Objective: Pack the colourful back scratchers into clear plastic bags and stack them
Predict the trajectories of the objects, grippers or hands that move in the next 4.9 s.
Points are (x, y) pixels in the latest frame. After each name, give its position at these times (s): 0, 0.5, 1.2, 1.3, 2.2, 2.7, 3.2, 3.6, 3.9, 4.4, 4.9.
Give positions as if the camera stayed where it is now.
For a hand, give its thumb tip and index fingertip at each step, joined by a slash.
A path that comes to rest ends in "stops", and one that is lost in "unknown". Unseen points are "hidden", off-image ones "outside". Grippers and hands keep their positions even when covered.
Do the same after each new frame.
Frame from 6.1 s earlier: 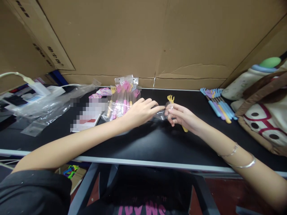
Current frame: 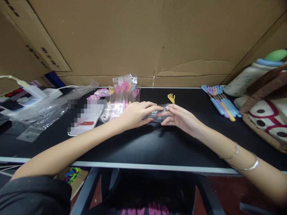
yellow back scratcher: (173, 101) (173, 101) (173, 101) (173, 101) (173, 101) (179, 113) (182, 113) (184, 109) (186, 104) (181, 109) (180, 109)
clear plastic bag: (154, 115) (155, 113) (154, 112) (154, 113) (154, 112) (155, 110) (156, 112) (156, 111) (155, 111) (151, 108) (150, 108)
left hand: (152, 118)/(160, 109) (152, 117)/(161, 107) (153, 116)/(161, 106) (153, 117)/(162, 106) (152, 118)/(161, 106) (150, 113)/(158, 106) (150, 116)/(158, 108) (149, 116)/(155, 107) (149, 115)/(154, 108) (147, 114)/(153, 103) (148, 114)/(152, 103)
right hand: (167, 107)/(167, 110) (165, 109)/(158, 108) (167, 108)/(157, 108) (165, 112)/(155, 111) (169, 111)/(155, 111) (179, 98)/(175, 102) (182, 115)/(185, 114) (185, 112)/(185, 109) (186, 108)/(184, 109) (182, 112)/(181, 113) (181, 111)/(180, 111)

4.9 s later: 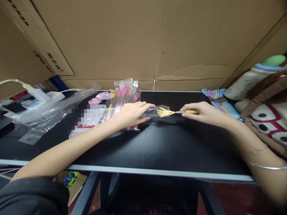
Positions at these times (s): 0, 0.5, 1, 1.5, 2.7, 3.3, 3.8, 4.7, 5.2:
yellow back scratcher: (180, 112) (177, 114) (176, 115) (169, 118) (159, 116) (157, 117) (153, 119) (149, 114) (148, 122)
clear plastic bag: (150, 112) (152, 116) (153, 118) (154, 118) (153, 116) (152, 117) (152, 118) (149, 116) (149, 122)
left hand: (148, 117)/(153, 106) (151, 120)/(157, 110) (151, 122)/(159, 112) (153, 122)/(161, 113) (155, 120)/(157, 108) (150, 114)/(150, 115) (152, 119)/(154, 116) (152, 116)/(153, 112) (156, 125)/(158, 118)
right hand: (182, 115)/(180, 114) (180, 116)/(177, 116) (178, 117)/(177, 118) (168, 120)/(168, 119) (171, 119)/(172, 119) (173, 122)/(172, 118) (169, 123)/(172, 118) (177, 107)/(166, 108) (170, 123)/(156, 121)

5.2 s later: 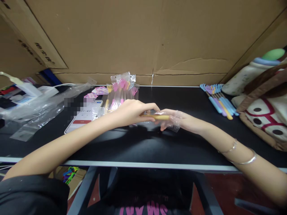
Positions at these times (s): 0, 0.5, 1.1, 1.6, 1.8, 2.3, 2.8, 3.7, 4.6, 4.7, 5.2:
yellow back scratcher: (146, 116) (144, 98) (155, 106) (153, 108) stops
clear plastic bag: (147, 117) (143, 98) (155, 104) (153, 107) stops
left hand: (154, 120)/(156, 112) (162, 106)/(157, 102) (154, 110)/(156, 110) (145, 124)/(150, 116) (143, 132)/(149, 118) (146, 132)/(148, 120) (148, 126)/(145, 123) (150, 123)/(151, 119) (149, 120)/(149, 116) stops
right hand: (168, 118)/(154, 116) (168, 115)/(161, 107) (163, 126)/(157, 124) (161, 130)/(155, 125) (160, 131)/(152, 124) (161, 129)/(153, 120) (158, 132)/(155, 124) (157, 120)/(160, 121) (159, 119)/(156, 119) stops

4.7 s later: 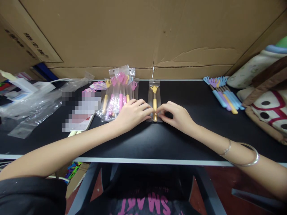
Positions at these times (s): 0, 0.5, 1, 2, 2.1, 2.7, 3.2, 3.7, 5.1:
left hand: (150, 116)/(150, 111) (151, 116)/(150, 111) (152, 117)/(150, 115) (148, 124)/(152, 116) (148, 123)/(152, 116) (148, 120)/(146, 113) (148, 118)/(147, 113) (149, 112)/(145, 113) (151, 122)/(152, 117)
right hand: (161, 114)/(157, 115) (159, 115)/(158, 115) (160, 116)/(160, 117) (161, 119)/(159, 118) (161, 119)/(159, 118) (160, 121)/(160, 118) (161, 120)/(159, 118) (159, 122)/(154, 117) (163, 121)/(158, 116)

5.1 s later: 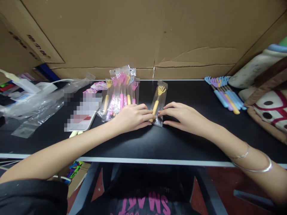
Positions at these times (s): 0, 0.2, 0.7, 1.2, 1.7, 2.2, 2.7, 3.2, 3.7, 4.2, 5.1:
left hand: (151, 122)/(153, 117) (151, 121)/(151, 115) (154, 122)/(153, 116) (154, 123)/(152, 119) (154, 123)/(159, 119) (153, 123)/(161, 118) (153, 123)/(159, 120) (152, 123)/(159, 120) (151, 122)/(156, 114) (150, 123)/(155, 115) (149, 125)/(155, 116)
right hand: (164, 121)/(159, 116) (165, 120)/(159, 113) (166, 119)/(161, 113) (166, 117)/(161, 113) (167, 116)/(163, 114) (168, 115)/(160, 112) (166, 118)/(158, 114) (168, 114)/(162, 112) (166, 119)/(157, 109) (164, 129)/(158, 112) (164, 129)/(159, 112)

